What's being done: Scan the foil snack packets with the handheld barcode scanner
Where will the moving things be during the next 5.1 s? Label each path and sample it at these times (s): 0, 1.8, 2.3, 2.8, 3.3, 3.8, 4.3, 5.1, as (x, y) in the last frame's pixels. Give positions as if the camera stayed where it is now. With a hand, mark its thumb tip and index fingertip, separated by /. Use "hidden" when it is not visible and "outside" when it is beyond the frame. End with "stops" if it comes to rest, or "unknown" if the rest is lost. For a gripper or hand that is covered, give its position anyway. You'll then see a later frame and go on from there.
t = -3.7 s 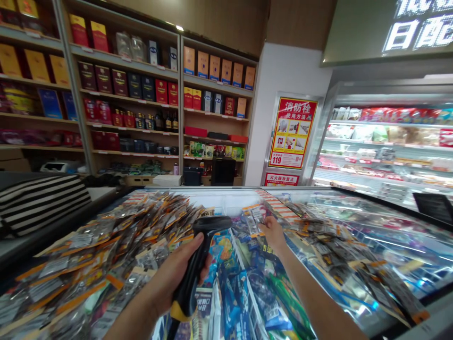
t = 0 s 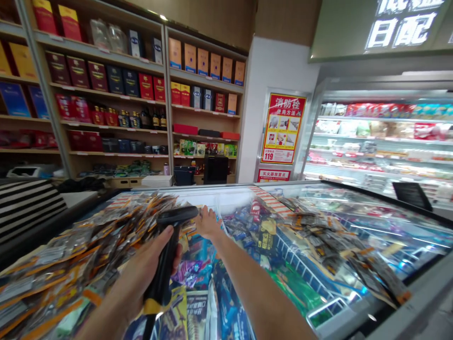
black and yellow barcode scanner: (167, 251) (195, 269) (196, 273) (193, 275) (195, 271) (195, 273) (192, 271) (165, 252)
orange-edged foil snack packet: hidden hidden hidden (253, 220) (253, 221) (253, 223) (252, 223) (222, 221)
left hand: (178, 228)/(183, 244) (203, 243)/(210, 262) (202, 248)/(211, 274) (198, 247)/(212, 261) (202, 248)/(209, 271) (202, 248)/(208, 274) (198, 245)/(212, 257) (173, 231)/(178, 247)

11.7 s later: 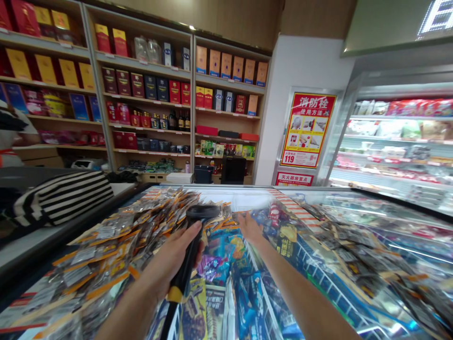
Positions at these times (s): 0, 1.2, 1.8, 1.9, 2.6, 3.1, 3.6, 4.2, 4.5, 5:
black and yellow barcode scanner: (190, 247) (221, 265) (224, 264) (223, 262) (210, 257) (209, 255) (210, 256) (208, 258) (208, 256) (212, 260)
heap of foil snack packets: (361, 254) (377, 263) (331, 242) (321, 240) (312, 233) (333, 244) stops
pale-edged foil snack packet: hidden hidden hidden hidden hidden hidden hidden (251, 241) (249, 237) (260, 219)
left hand: (203, 223)/(204, 243) (234, 243)/(232, 264) (235, 245)/(233, 262) (235, 245)/(233, 261) (219, 232)/(222, 258) (219, 232)/(219, 252) (219, 233)/(217, 252) (217, 233)/(219, 256) (216, 233)/(217, 256) (218, 235)/(224, 251)
right hand: (239, 217)/(244, 214) (302, 234)/(309, 224) (338, 238)/(348, 240) (322, 230)/(333, 232) (266, 231)/(268, 220) (283, 234)/(280, 235) (283, 219)/(286, 216) (252, 230)/(262, 231) (249, 235)/(255, 236) (260, 222)/(263, 217)

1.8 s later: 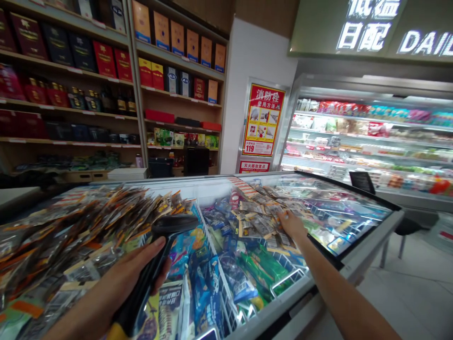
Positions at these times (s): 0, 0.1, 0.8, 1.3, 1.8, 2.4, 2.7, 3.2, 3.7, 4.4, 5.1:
black and yellow barcode scanner: (156, 264) (154, 262) (134, 262) (134, 259) (135, 261) (135, 262) (135, 261) (139, 264) (133, 264) (117, 258) (122, 258)
heap of foil snack packets: (268, 217) (258, 218) (231, 214) (244, 220) stops
pale-edged foil snack packet: hidden hidden hidden hidden hidden (205, 231) (203, 228) (213, 208) (214, 209) (216, 212) (185, 212)
left hand: (169, 241)/(169, 258) (169, 241)/(169, 258) (148, 231)/(152, 259) (148, 231)/(149, 253) (149, 232)/(147, 254) (147, 232)/(152, 257) (146, 233)/(149, 257) (146, 234)/(157, 250) (143, 236)/(156, 244) (135, 228)/(138, 256) (141, 227)/(140, 252)
right hand: (278, 212)/(286, 212) (267, 208)/(276, 209) (220, 218)/(223, 207) (235, 218)/(234, 219) (237, 205)/(241, 201) (205, 220)/(217, 219) (203, 226)/(209, 225) (213, 211)/(217, 205) (214, 212)/(217, 206) (216, 212)/(220, 203) (189, 200)/(197, 194)

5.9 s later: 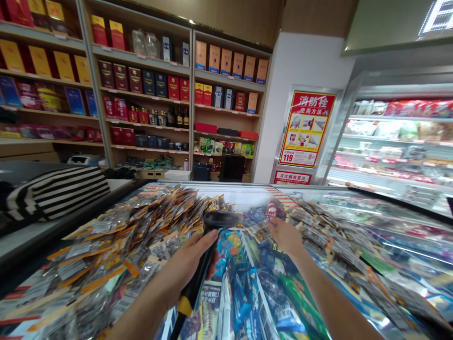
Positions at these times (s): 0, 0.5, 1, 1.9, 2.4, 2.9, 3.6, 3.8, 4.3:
black and yellow barcode scanner: (207, 251) (212, 257) (212, 261) (210, 254) (203, 248) (198, 245) (208, 252) stops
pale-edged foil snack packet: (263, 230) (263, 222) (262, 218) (262, 221) (244, 218) (228, 215) hidden hidden hidden
pale-edged foil snack packet: hidden hidden hidden hidden hidden hidden hidden (272, 227) (257, 228)
left hand: (220, 231)/(217, 249) (220, 235)/(223, 252) (220, 235)/(225, 257) (218, 235)/(227, 250) (213, 229)/(216, 251) (206, 221)/(209, 241) (218, 230)/(220, 251) (218, 230)/(220, 253) (219, 230)/(218, 247)
right hand: (269, 223)/(273, 225) (265, 224)/(263, 220) stops

